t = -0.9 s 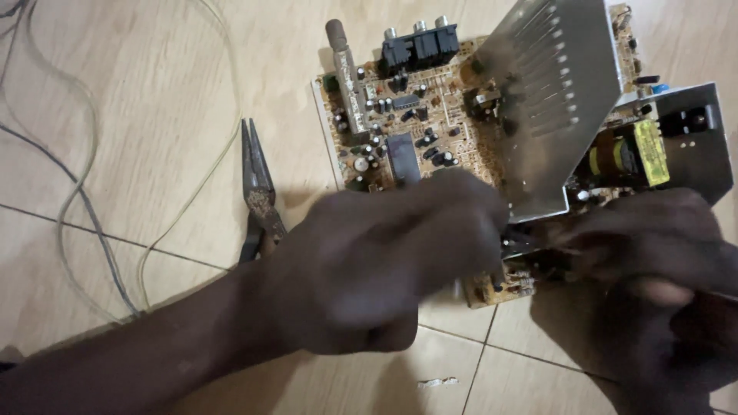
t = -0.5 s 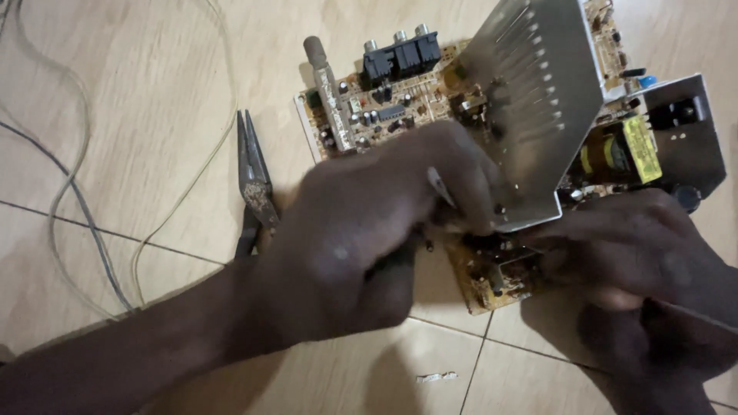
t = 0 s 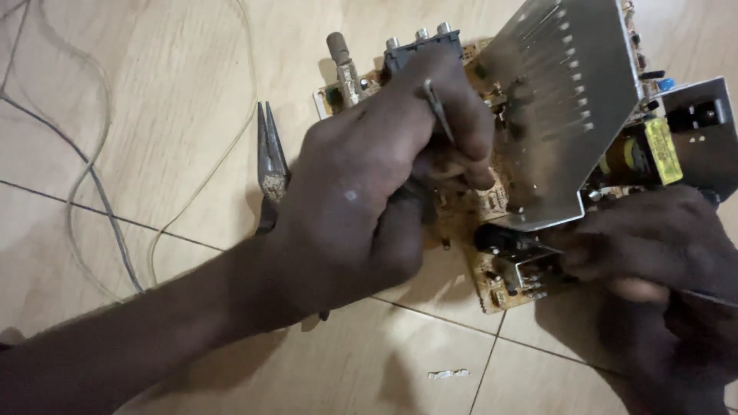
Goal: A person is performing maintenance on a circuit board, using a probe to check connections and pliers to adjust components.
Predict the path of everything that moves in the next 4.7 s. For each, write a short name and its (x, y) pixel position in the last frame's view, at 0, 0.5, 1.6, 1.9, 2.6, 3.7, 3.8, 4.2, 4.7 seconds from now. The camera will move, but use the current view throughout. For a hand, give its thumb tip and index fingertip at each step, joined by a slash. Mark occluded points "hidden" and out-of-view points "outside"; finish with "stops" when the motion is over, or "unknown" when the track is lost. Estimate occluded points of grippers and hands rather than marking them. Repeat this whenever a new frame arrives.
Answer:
circuit board with metal heat sinks: (513, 156) (476, 152) (482, 149) (523, 168) outside outside outside outside (655, 155)
thin metal probe: (441, 115) (431, 126) (423, 123) (338, 54) hidden hidden hidden hidden outside
thin metal probe: (551, 249) (540, 274) hidden hidden hidden outside outside outside outside
left hand: (399, 179)/(468, 165) (378, 181)/(440, 150) (382, 195)/(422, 161) (337, 73)/(388, 75) unknown
right hand: (633, 282)/(580, 278) (595, 271)/(593, 297) (590, 293)/(647, 264) (708, 304)/(720, 234) unknown

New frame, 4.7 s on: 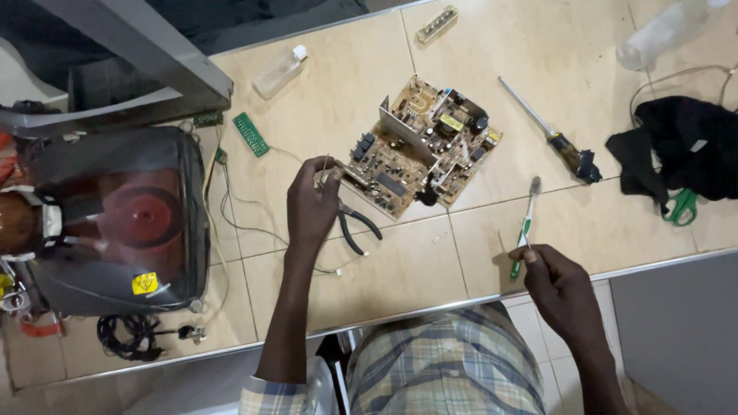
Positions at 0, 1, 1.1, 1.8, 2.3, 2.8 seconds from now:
circuit board with metal heat sinks: (420, 149) (431, 152) (430, 150) (431, 144) stops
thin metal probe: (323, 172) (352, 217) (354, 218) (370, 233) (454, 232) (433, 232)
thin metal probe: (527, 240) (495, 147) (494, 139) (507, 131) (531, 183) (498, 180)
left hand: (338, 172)/(334, 163) (363, 219)/(360, 206) (365, 220)/(363, 206) (382, 228)/(381, 218) (457, 235)/(448, 222) (429, 227)/(428, 225)
right hand: (529, 254)/(510, 261) (489, 156)/(480, 156) (489, 151)/(480, 151) (499, 140)/(492, 142) (523, 189)/(516, 193) (481, 174)/(484, 163)

